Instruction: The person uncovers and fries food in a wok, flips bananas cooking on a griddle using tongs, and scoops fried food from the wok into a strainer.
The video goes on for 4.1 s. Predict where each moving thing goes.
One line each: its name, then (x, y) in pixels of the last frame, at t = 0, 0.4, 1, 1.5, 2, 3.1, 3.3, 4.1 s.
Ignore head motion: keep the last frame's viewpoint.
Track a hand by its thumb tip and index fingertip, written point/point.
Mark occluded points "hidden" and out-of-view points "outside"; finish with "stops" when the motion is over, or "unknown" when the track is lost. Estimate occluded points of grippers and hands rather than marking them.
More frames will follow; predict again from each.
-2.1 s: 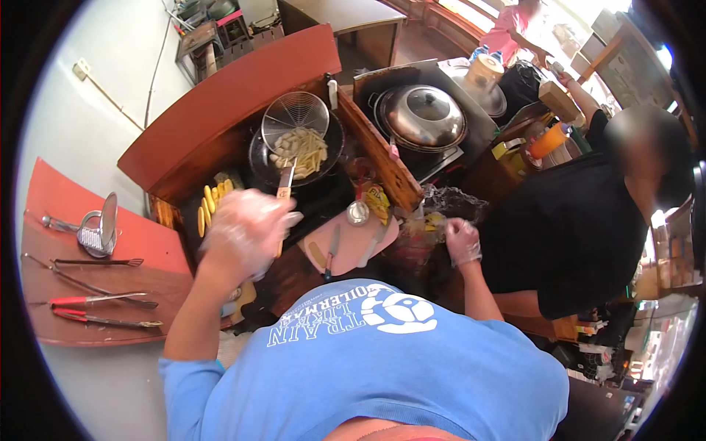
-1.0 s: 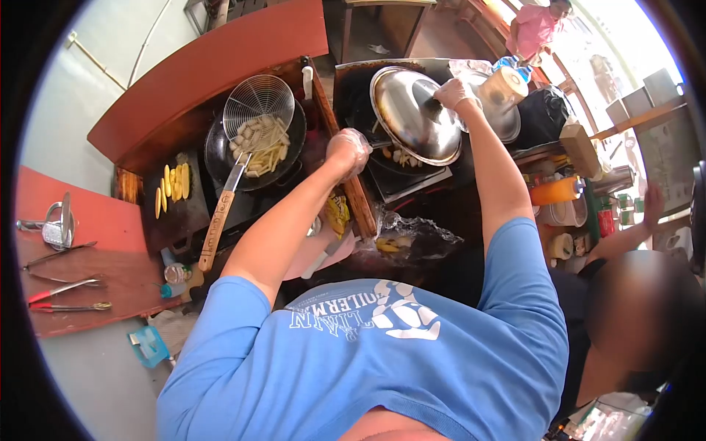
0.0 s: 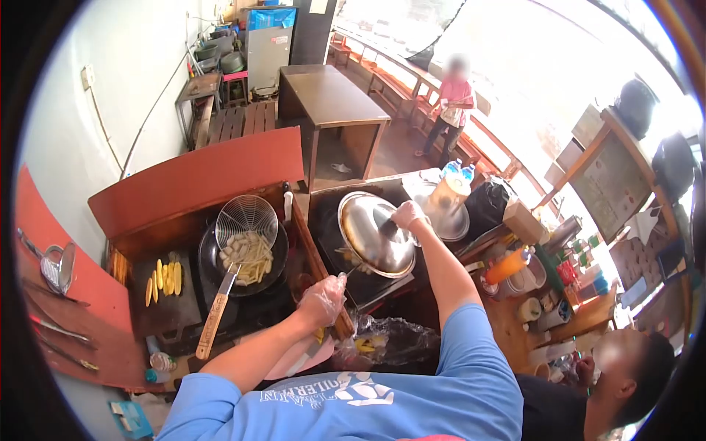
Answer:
domed steel wok lid: (377, 234) (378, 231) (385, 226) (391, 225) (400, 214) (383, 226) (382, 226) (368, 244)
long metal spatula: (349, 273) (338, 275) (342, 251) (346, 261) (354, 264) (330, 275) (311, 271) (181, 272)
left hand: (344, 295)/(341, 278) (331, 296)/(332, 282) (331, 251)/(333, 249) (326, 271)/(330, 269) (351, 276)/(351, 269) (319, 305)/(320, 293) (299, 302)/(296, 294) (178, 305)/(175, 297)
right hand: (396, 213)/(403, 216) (406, 219)/(406, 214) (405, 220)/(405, 217) (410, 221)/(408, 220) (414, 212)/(415, 210) (401, 214)/(403, 213) (402, 211)/(402, 207) (268, 319)/(276, 324)

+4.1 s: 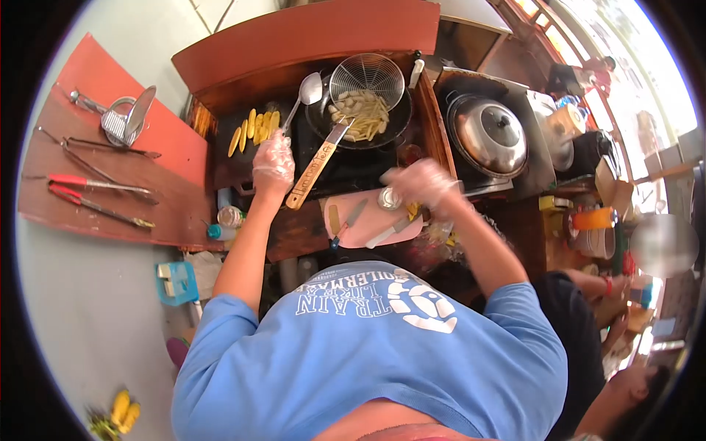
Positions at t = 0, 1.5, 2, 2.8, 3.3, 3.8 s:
wire strainer with wooden handle: (362, 93) (396, 101) (384, 104) (352, 90) (361, 105) (369, 90)
long metal spatula: (298, 107) (311, 130) (315, 114) (296, 125) (313, 112) (331, 115)
left hand: (284, 143)/(281, 134) (288, 127)/(286, 133) (291, 133)/(293, 129) (283, 154)/(284, 142) (283, 162)/(282, 151) (289, 168)/(296, 165)
right hand: (393, 172)/(394, 182) (398, 196)/(404, 197) (393, 205)/(400, 208) (365, 200)/(368, 208) (372, 198)/(372, 210) (507, 122)/(513, 124)

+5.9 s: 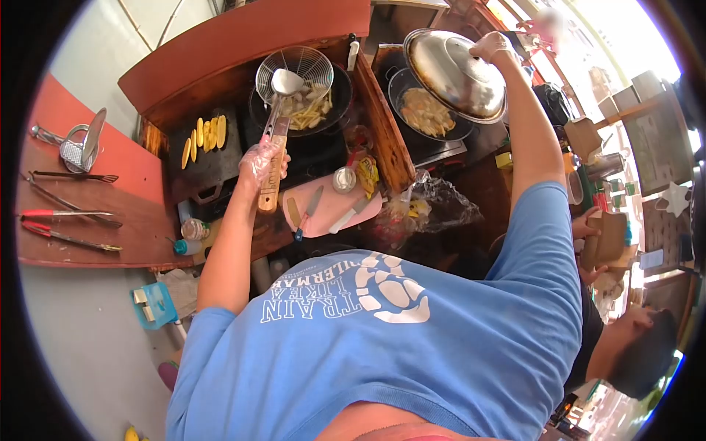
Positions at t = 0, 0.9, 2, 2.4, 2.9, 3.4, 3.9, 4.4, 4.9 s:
domed steel wok lid: (455, 75) (403, 84) (303, 96) stops
wire strainer with wooden handle: (291, 90) (272, 81) (271, 56) (425, 94) (453, 114) (473, 101) (480, 98) (484, 110) (485, 111)
long metal spatula: (277, 104) (259, 100) (250, 74) (407, 102) (436, 116) (404, 79) (432, 98) (405, 96) (431, 99)
left hand: (278, 143)/(282, 148) (249, 150)/(252, 150) (231, 133)/(239, 136) (393, 132)/(398, 133) (429, 134)/(426, 139) (393, 87)/(394, 92) (421, 99)/(414, 102) (392, 86)/(390, 87) (417, 102)/(413, 101)
right hand: (476, 52)/(484, 53) (412, 57)/(422, 56) (289, 156)/(297, 161) (379, 177)/(358, 194) (429, 160)/(423, 162) (463, 174)/(460, 181) (464, 178)/(463, 183) (465, 189)/(463, 185) (475, 181)/(471, 189)

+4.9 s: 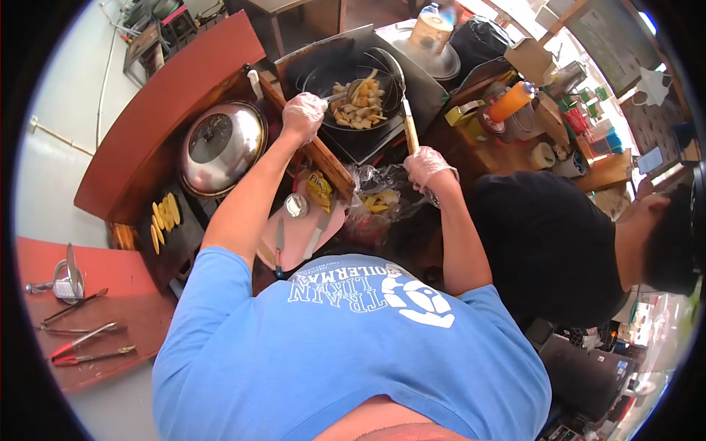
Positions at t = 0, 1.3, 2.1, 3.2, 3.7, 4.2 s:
long metal spatula: (336, 96) (317, 124) (324, 116) (313, 114) (330, 108) (343, 114)
left hand: (321, 107)/(318, 107) (391, 5)/outside (313, 148)/(309, 137) (297, 109)/(297, 116) (318, 110)/(313, 119) (322, 126)/(317, 127)
right hand: (411, 163)/(412, 173) (404, 169)/(402, 176) (399, 179)/(402, 186) (406, 176)/(407, 183) (409, 173)/(410, 182) (409, 168)/(413, 179)

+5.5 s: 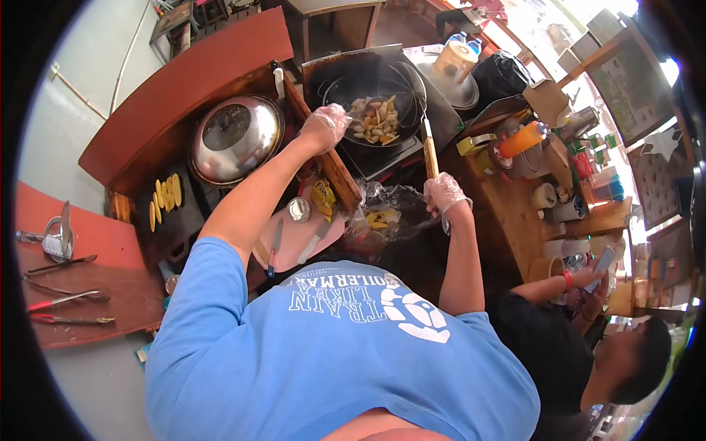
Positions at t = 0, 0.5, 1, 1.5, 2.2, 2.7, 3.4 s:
wire strainer with wooden handle: (410, 97) (404, 99) (406, 92) (387, 103) (396, 108) (402, 96) (397, 105)
long metal spatula: (353, 114) (370, 131) (354, 89) (328, 113) (346, 139) (324, 100) (329, 106)
left hand: (346, 123)/(339, 125) (343, 155)/(342, 154) (339, 110)/(341, 107) (304, 117)/(310, 114) (318, 148)/(324, 142) (319, 120)/(313, 119) (317, 117)/(315, 120)
right hand: (428, 185)/(430, 195) (423, 188)/(423, 195) (418, 180)/(417, 189) (408, 188)/(410, 192) (406, 196)/(404, 206) (414, 193)/(416, 196) (404, 202)/(405, 207)

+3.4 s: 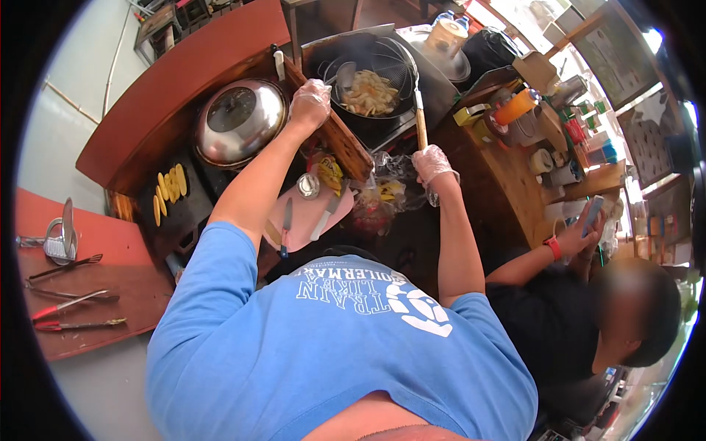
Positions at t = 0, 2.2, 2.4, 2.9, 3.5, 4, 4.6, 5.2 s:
wire strainer with wooden handle: (402, 75) (429, 88) (428, 81) (427, 76) (422, 90) (427, 90) (431, 89) (424, 88)
long metal spatula: (338, 78) (351, 107) (355, 108) (349, 90) (352, 75) (348, 97) (355, 95) (375, 73)
left hand: (327, 89)/(324, 92) (330, 96)/(331, 101) (332, 97)/(335, 100) (327, 90)/(327, 99) (347, 87)/(344, 85) (334, 96)/(327, 101) (337, 94)/(337, 106) (349, 85)/(350, 82)
right hand: (416, 165)/(417, 169) (436, 168)/(434, 172) (439, 163)/(438, 172) (441, 161)/(443, 165) (436, 153)/(436, 155) (440, 157)/(441, 159) (445, 158)/(444, 160) (445, 151)/(443, 153)

